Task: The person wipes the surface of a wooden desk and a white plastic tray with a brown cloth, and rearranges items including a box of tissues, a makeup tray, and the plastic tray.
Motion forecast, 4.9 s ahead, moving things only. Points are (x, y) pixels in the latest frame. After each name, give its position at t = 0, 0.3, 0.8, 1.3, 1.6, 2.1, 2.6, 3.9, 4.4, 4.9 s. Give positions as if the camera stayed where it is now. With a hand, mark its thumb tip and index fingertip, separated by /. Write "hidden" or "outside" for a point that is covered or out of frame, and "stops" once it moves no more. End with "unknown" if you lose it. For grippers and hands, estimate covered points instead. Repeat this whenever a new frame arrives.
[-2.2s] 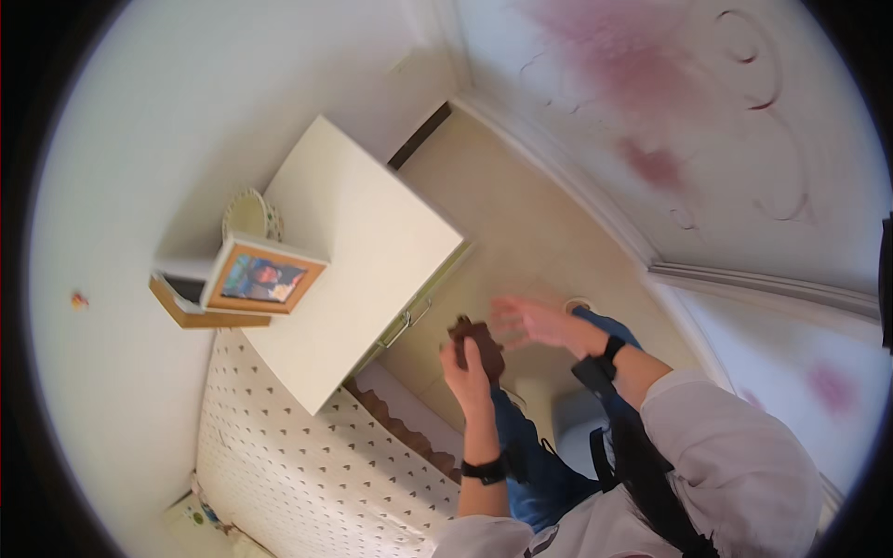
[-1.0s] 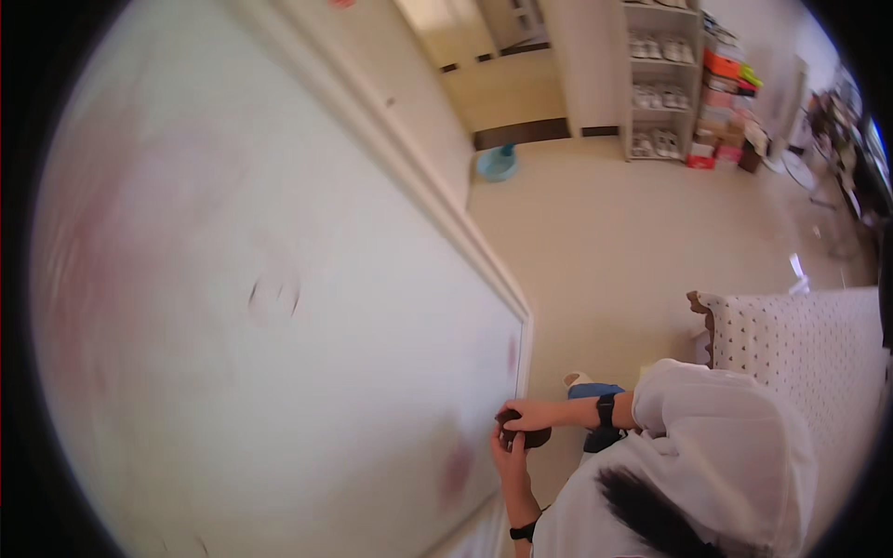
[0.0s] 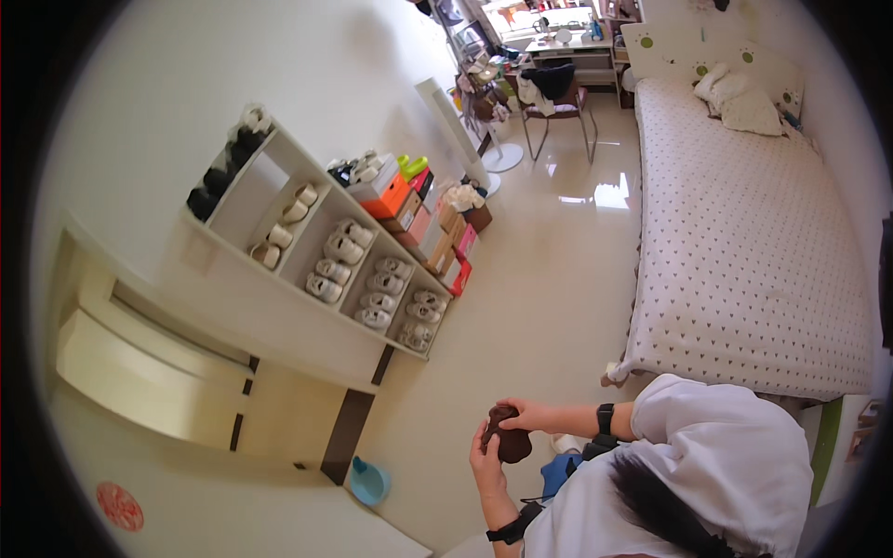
brown cloth: (509, 434) (543, 317) (571, 172) (593, 102) (606, 86) (614, 59) (606, 46) (581, 43) (580, 44) (589, 42)
left hand: (497, 433)/(487, 419) (532, 313)/(530, 310) (566, 160)/(564, 166) (592, 95)/(591, 100) (606, 78)/(605, 83) (611, 54)/(611, 59) (602, 43)/(603, 46) (588, 47)/(587, 43) (586, 47)/(585, 43) (595, 44)/(593, 41)
right hand: (499, 425)/(495, 409) (534, 302)/(538, 295) (575, 161)/(577, 165) (601, 96)/(603, 100) (614, 83)/(615, 86) (618, 56)/(619, 58) (609, 42)/(610, 44) (595, 41)/(598, 38) (591, 41)/(595, 37) (603, 40)/(607, 36)

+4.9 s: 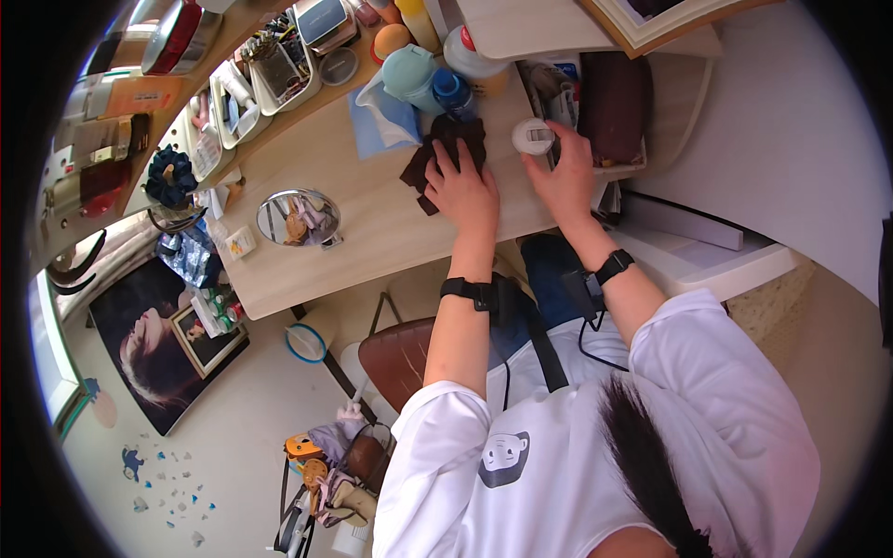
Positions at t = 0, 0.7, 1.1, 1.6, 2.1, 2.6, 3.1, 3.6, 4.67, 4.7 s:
brown cloth: (445, 159) (397, 222) (395, 224) (343, 270) (251, 241) (263, 272) (268, 277) (297, 270) (328, 156) (337, 156)
small round white jar: (532, 137) (498, 116) stops
round tabletop mirror: (299, 218) (299, 218) (299, 218) (299, 218) (294, 219) (256, 226) (236, 222) stops
blue tissue pack: (384, 119) (384, 119) (384, 119) (384, 119) (384, 119) (384, 119) (384, 119) (384, 119) (398, 175) (408, 180)
left hand: (482, 170)/(460, 141) (431, 239)/(412, 213) (428, 245)/(410, 216) (356, 300)/(351, 276) (267, 253)/(256, 237) (281, 292)/(268, 274) (286, 294)/(272, 275) (336, 281)/(323, 259) (351, 175)/(342, 148) (363, 176)/(358, 147)
right hand: (529, 153)/(551, 123) (494, 135)/(510, 102) (509, 142)/(523, 108) (360, 208)/(363, 184) (344, 213)/(349, 210) (298, 234)/(305, 231) (265, 237)/(271, 228) (280, 235)/(281, 217) (440, 213)/(434, 210) (452, 222)/(446, 219)

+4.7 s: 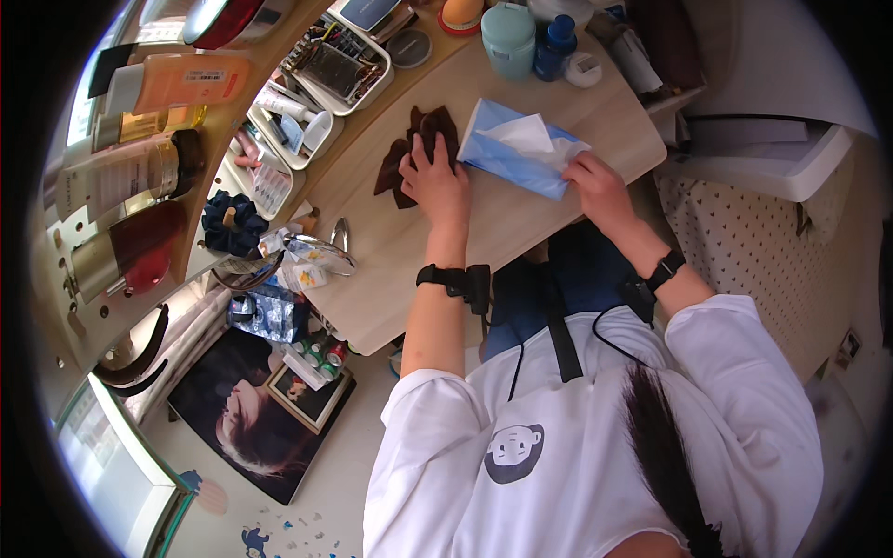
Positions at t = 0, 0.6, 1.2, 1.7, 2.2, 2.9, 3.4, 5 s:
brown cloth: (417, 153) (436, 128) (434, 150) (436, 154) (461, 161) (494, 180) (362, 303) (401, 126)
blue tissue pack: (522, 148) (545, 155) (600, 136) (664, 81) (629, 48) (630, 57) stops
left hand: (454, 167)/(438, 138) (460, 155)/(458, 122) (466, 174)/(457, 143) (469, 174)/(459, 144) (494, 188)/(488, 153) (515, 217)/(520, 187) (390, 308)/(368, 299) (443, 138)/(430, 112)
right hand: (573, 181)/(568, 179) (567, 191)/(564, 160) (628, 162)/(627, 138) (645, 114)/(672, 115) (609, 76)/(620, 54) (561, 157)/(559, 141) (528, 163)/(524, 136) (528, 165)/(528, 135)

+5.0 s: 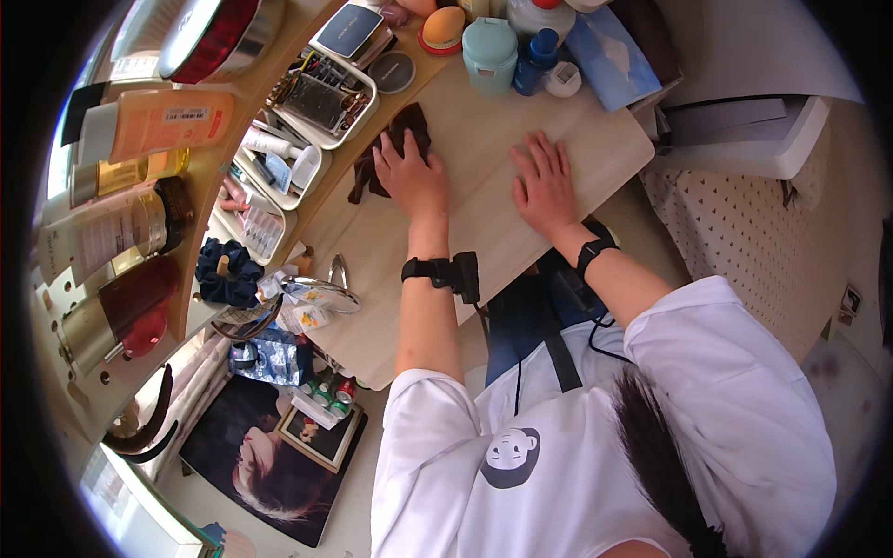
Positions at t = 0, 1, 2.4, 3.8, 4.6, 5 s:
brown cloth: (391, 151) (439, 118) (333, 183) (421, 160) (405, 92) (411, 170)
left hand: (435, 159)/(419, 134) (459, 138)/(450, 109) (431, 271)/(400, 264) (507, 266)/(540, 266) (423, 275)/(385, 275) (417, 279)/(386, 277)
right hand: (523, 178)/(520, 148) (519, 185)/(516, 152) (344, 205)/(316, 186) (411, 167)/(407, 145) (385, 119)/(371, 86) (429, 183)/(406, 168)

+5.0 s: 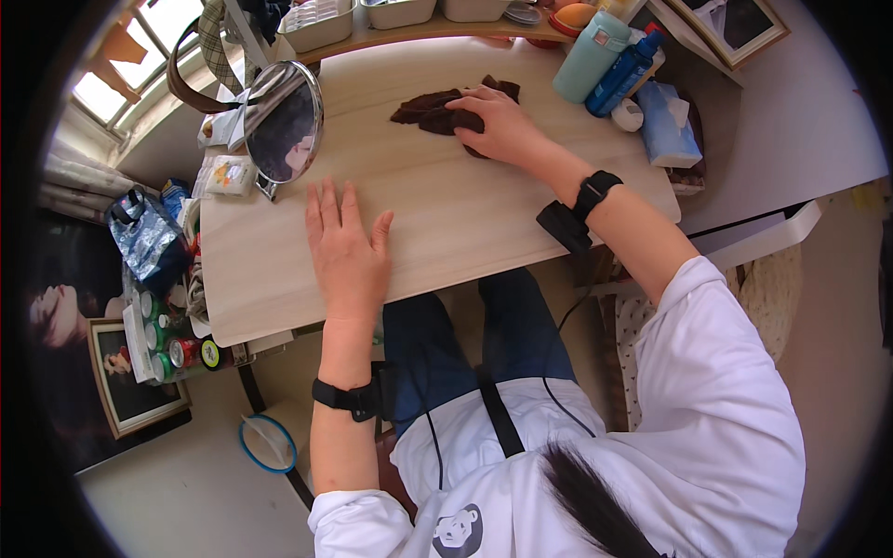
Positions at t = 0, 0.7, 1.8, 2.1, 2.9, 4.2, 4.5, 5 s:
brown cloth: (453, 112) (595, 174) (598, 173) (598, 173) (601, 180) (434, 206) (421, 209) (250, 272)
small white and red packet: hidden hidden (518, 73) (555, 115) (585, 135) (601, 137) stops
left hand: (382, 213)/(348, 186) (496, 129)/(476, 98) (512, 102)/(511, 89) (533, 137)/(542, 129) (568, 153)/(570, 147) (475, 232)/(446, 189) (451, 243)/(431, 208) (275, 293)/(255, 282)
right hand: (460, 135)/(450, 107) (585, 186)/(595, 167) (582, 187)/(595, 166) (583, 186)/(595, 170) (583, 188)/(594, 177) (456, 226)/(450, 175) (502, 197)/(500, 177) (492, 202)/(490, 192)

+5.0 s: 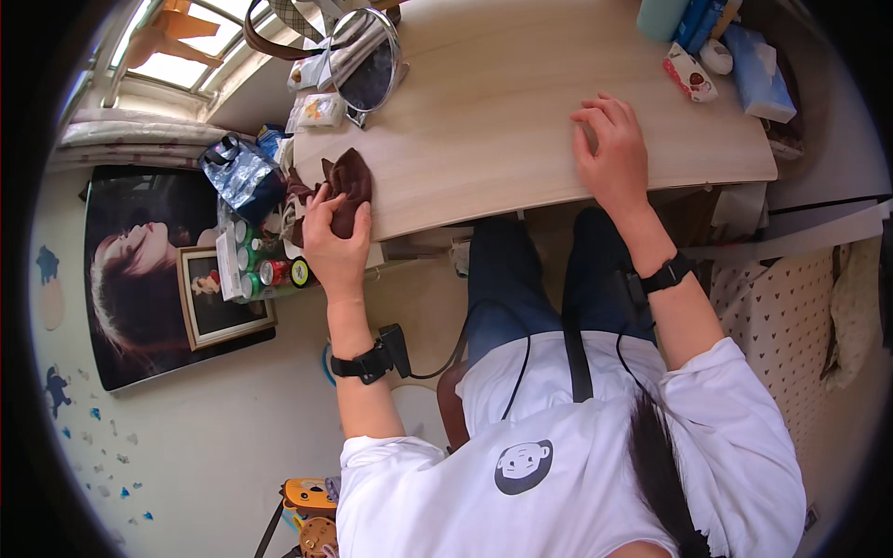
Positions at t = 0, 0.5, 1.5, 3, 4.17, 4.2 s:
brown cloth: (342, 188) (503, 177) (474, 222) (567, 250) (458, 260) (448, 262)
wooden pull-out keyboard tray: (426, 240) (426, 240) (556, 195) (601, 234) (536, 232) (536, 234)
left hand: (365, 208)/(346, 198) (522, 212)/(515, 183) (483, 228)/(471, 205) (556, 275)/(560, 246) (448, 282)/(445, 259) (437, 284)/(432, 261)
right hand: (583, 130)/(580, 120) (589, 126)/(586, 117) (603, 228)/(606, 188) (651, 262)/(651, 243) (596, 259)/(590, 239) (596, 260)/(590, 240)

